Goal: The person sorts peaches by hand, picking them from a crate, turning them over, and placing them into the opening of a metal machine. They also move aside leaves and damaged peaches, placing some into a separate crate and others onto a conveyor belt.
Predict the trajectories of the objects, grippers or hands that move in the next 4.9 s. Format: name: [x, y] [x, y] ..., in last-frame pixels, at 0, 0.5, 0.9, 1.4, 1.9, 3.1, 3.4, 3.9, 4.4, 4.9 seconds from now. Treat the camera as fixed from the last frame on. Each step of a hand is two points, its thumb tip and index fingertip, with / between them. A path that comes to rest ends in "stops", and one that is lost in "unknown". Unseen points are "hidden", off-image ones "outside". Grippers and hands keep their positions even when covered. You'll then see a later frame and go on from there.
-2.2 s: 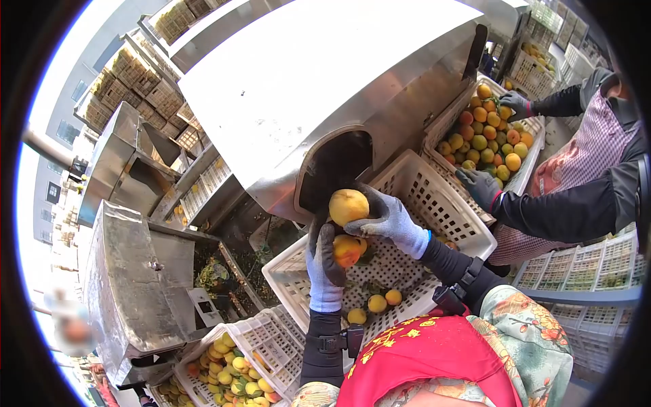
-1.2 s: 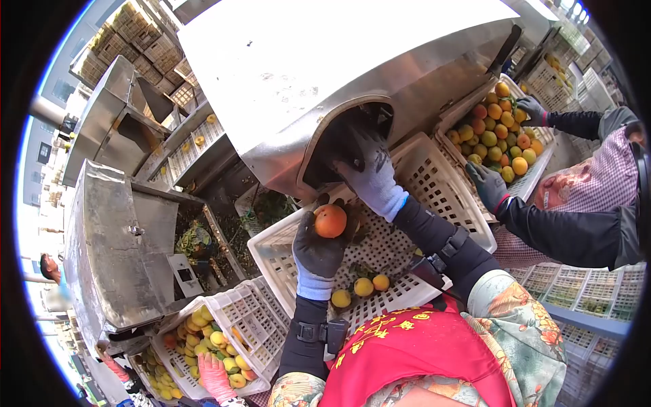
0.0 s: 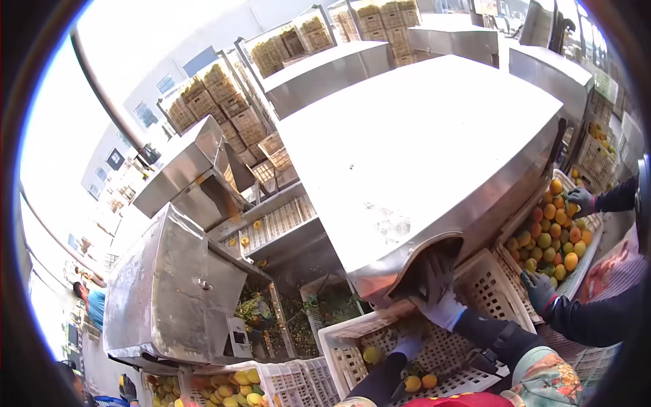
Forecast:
orange peach: hidden [445, 310] [445, 310] [398, 327] [410, 328] hidden hidden hidden hidden hidden
yellow-orange peach: hidden hidden [408, 369] [393, 358] [403, 351] [403, 325] [410, 302] hidden hidden hidden
yellow-green peach: hidden hidden [419, 320] [419, 320] [419, 320] [419, 320] [419, 320] [419, 320] [407, 325] [418, 302]
yellow peach with red blush: [412, 383] [412, 383] [412, 383] [412, 383] [412, 383] [412, 383] [412, 383] [407, 373] [402, 363] [403, 341]
left hand: [425, 339]/[420, 324] [412, 351]/[408, 345] [414, 357]/[413, 357] [390, 351]/[388, 339] [406, 336]/[411, 317] [389, 329]/[404, 315] [387, 320]/[403, 311] [425, 390]/[431, 371] [403, 358]/[402, 351] [398, 335]/[397, 317]
right hand: [408, 298]/[420, 262] [480, 342]/[478, 338] [465, 348]/[469, 339] [396, 333]/[397, 318] [408, 347]/[417, 311] [403, 349]/[414, 310] [403, 321]/[423, 281] [413, 320]/[413, 298] [408, 335]/[410, 314] [409, 319]/[427, 282]

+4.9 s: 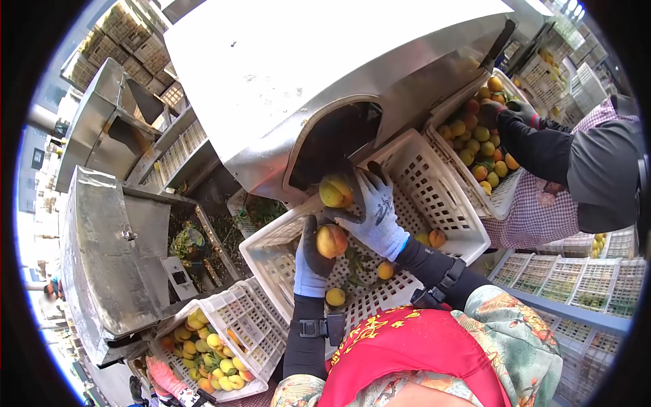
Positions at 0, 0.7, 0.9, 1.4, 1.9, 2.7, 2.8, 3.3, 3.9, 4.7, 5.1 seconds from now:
yellow peach with red blush: [332, 241] [323, 224] [331, 195] hidden hidden hidden hidden hidden hidden hidden hidden
yellow-green peach: [422, 240] [422, 240] [422, 240] [422, 240] [399, 229] [340, 197] [335, 184] hidden hidden hidden hidden
greenish peach with blush: hidden hidden hidden hidden [360, 259] [330, 245] [331, 245] [327, 251] [309, 150] hidden hidden
small orange-yellow peach: [386, 270] [386, 270] [386, 270] [386, 270] [386, 270] [386, 270] [386, 270] [386, 270] [386, 270] [365, 246] [346, 228]
yellow peach: [336, 297] [336, 297] [336, 297] [336, 297] [336, 297] [336, 297] [336, 297] [336, 297] [342, 288] [353, 273] [345, 255]
left hand: [325, 234]/[320, 214] [332, 230]/[321, 210] [301, 228]/[310, 221] [321, 248]/[307, 248] [353, 255]/[360, 242] [302, 212]/[331, 212] [300, 215]/[332, 217] [289, 213]/[334, 208] [354, 281]/[344, 275] [352, 265]/[352, 252] [325, 224]/[345, 220]
right hand: [331, 214]/[345, 166] [322, 244]/[325, 191] [327, 216]/[340, 166] [358, 206]/[351, 179] [402, 240]/[404, 230] [334, 223]/[350, 171] [328, 209]/[349, 159] [326, 259]/[328, 207] [307, 169]/[317, 124] [365, 248]/[368, 242] [350, 249]/[349, 204]

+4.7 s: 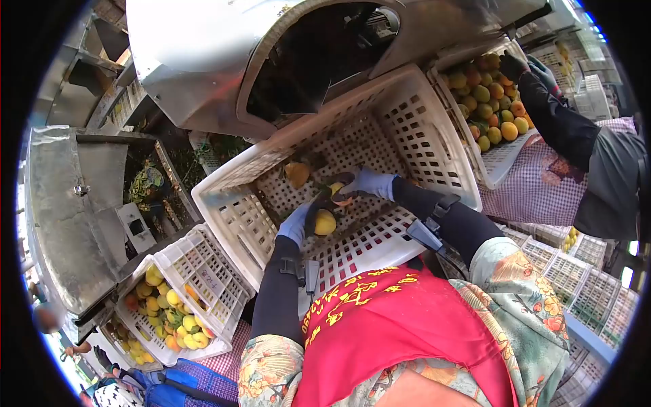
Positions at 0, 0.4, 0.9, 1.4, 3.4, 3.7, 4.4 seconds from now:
small orange-yellow peach: [341, 193] [325, 174] [306, 102] hidden hidden hidden hidden
yellow peach: [322, 222] [318, 209] [313, 188] [320, 167] hidden hidden hidden
red-orange peach: [423, 200] [423, 200] [423, 200] [423, 200] [349, 170] [359, 160] [313, 89]
left hand: [322, 212]/[323, 196] [296, 166]/[321, 162] [289, 158]/[310, 148] [278, 162]/[305, 143] [330, 157]/[327, 130] [323, 159]/[328, 140] [289, 162]/[298, 148]
right hand: [339, 196]/[343, 188] [327, 203]/[332, 145] [302, 120]/[323, 70] [313, 193]/[327, 131] [363, 191]/[374, 136] [337, 185]/[361, 119] [304, 125]/[325, 69]

